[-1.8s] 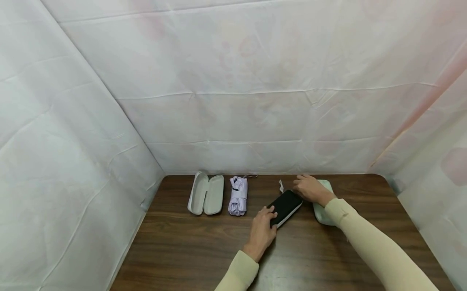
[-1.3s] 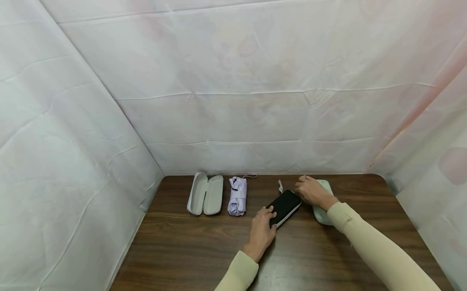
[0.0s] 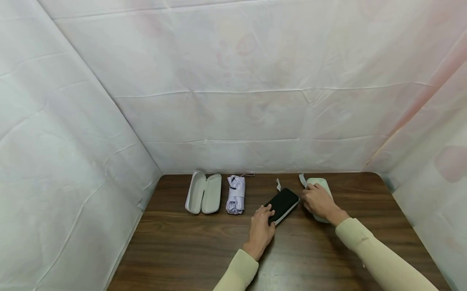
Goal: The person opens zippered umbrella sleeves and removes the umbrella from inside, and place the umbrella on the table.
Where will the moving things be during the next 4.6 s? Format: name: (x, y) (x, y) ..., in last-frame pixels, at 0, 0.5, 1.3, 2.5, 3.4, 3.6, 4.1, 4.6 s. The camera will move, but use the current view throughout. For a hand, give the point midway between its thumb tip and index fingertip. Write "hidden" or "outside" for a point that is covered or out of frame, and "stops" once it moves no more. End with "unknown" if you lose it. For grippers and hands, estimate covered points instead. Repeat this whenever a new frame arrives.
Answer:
right hand: (305, 202) (305, 205) (301, 209) (296, 206) (293, 212) stops

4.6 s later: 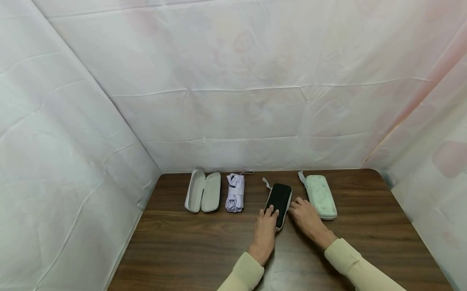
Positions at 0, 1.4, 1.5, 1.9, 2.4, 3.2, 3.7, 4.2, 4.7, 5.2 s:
left hand: (279, 221) (280, 218) (278, 218) (281, 219) (284, 218) (287, 218) (288, 217) (289, 217) (286, 220) (287, 220)
right hand: (291, 212) (294, 223) (293, 222) (293, 222) (297, 223) (298, 226) stops

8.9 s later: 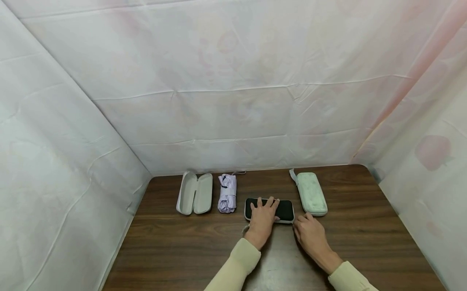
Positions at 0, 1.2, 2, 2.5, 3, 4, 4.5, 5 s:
left hand: (279, 210) (279, 210) (279, 210) (279, 210) (279, 210) (272, 213) (270, 212) (267, 214)
right hand: (296, 228) (292, 227) (291, 227) (287, 228) (283, 227) (281, 230) (280, 228) (276, 229)

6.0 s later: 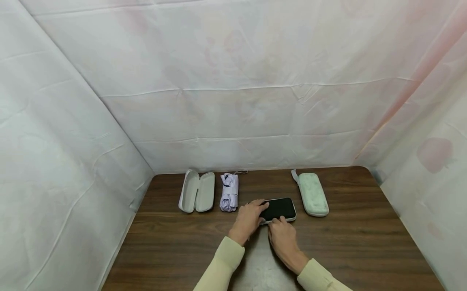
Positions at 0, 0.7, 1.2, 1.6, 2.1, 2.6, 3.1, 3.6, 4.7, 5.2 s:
right hand: (271, 229) (266, 230) (268, 231) (276, 213) (276, 214) (276, 214) (276, 216) (278, 218) (276, 221) (275, 223)

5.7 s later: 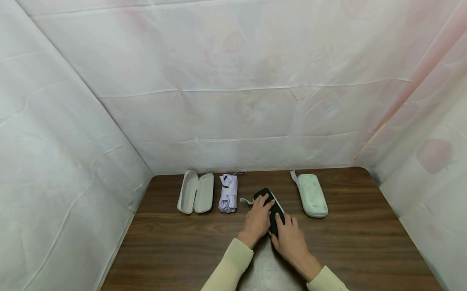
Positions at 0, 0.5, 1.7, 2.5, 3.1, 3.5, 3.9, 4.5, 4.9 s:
left hand: (271, 208) (274, 208) (274, 209) (278, 215) (276, 217) (271, 213) (264, 210) (259, 211) (255, 213)
right hand: (273, 226) (272, 227) (270, 228) (285, 225) (287, 224) (288, 223) (289, 222) (289, 217) (282, 213)

